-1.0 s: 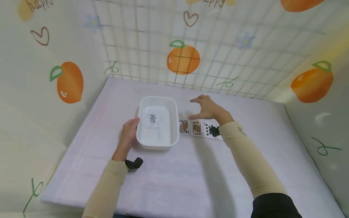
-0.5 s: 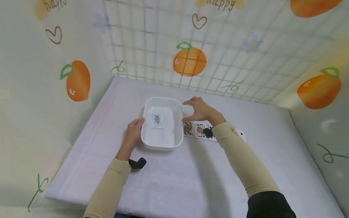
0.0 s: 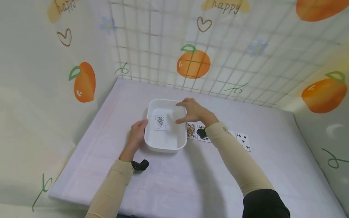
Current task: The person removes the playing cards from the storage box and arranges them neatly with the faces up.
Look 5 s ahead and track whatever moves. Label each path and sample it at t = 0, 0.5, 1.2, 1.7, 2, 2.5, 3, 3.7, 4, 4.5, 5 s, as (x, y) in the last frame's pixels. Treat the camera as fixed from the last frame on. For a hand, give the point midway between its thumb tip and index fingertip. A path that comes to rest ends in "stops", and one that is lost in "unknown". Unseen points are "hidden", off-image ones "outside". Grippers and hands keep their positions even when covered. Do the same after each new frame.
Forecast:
joker playing card: (160, 122) (160, 122) (160, 122) (160, 122) (159, 121) (159, 121) (161, 122) (163, 118) (166, 116) (173, 115) (182, 114)
right hand: (187, 113) (178, 114) (168, 115) (165, 119) (165, 120) (165, 120) (167, 121) (169, 118) (172, 117) (180, 116) (189, 115)

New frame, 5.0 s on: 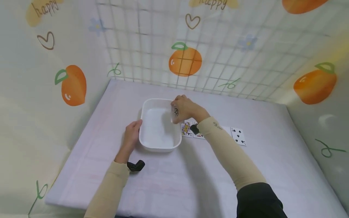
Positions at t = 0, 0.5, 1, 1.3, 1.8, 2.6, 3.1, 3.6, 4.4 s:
joker playing card: (176, 113) (187, 113) (197, 115) (205, 117) (217, 119) (235, 125) (243, 129) (248, 133) (251, 135)
right hand: (183, 113) (194, 114) (204, 118) (211, 120) (224, 123) (241, 128) (248, 132) (253, 135) (255, 137)

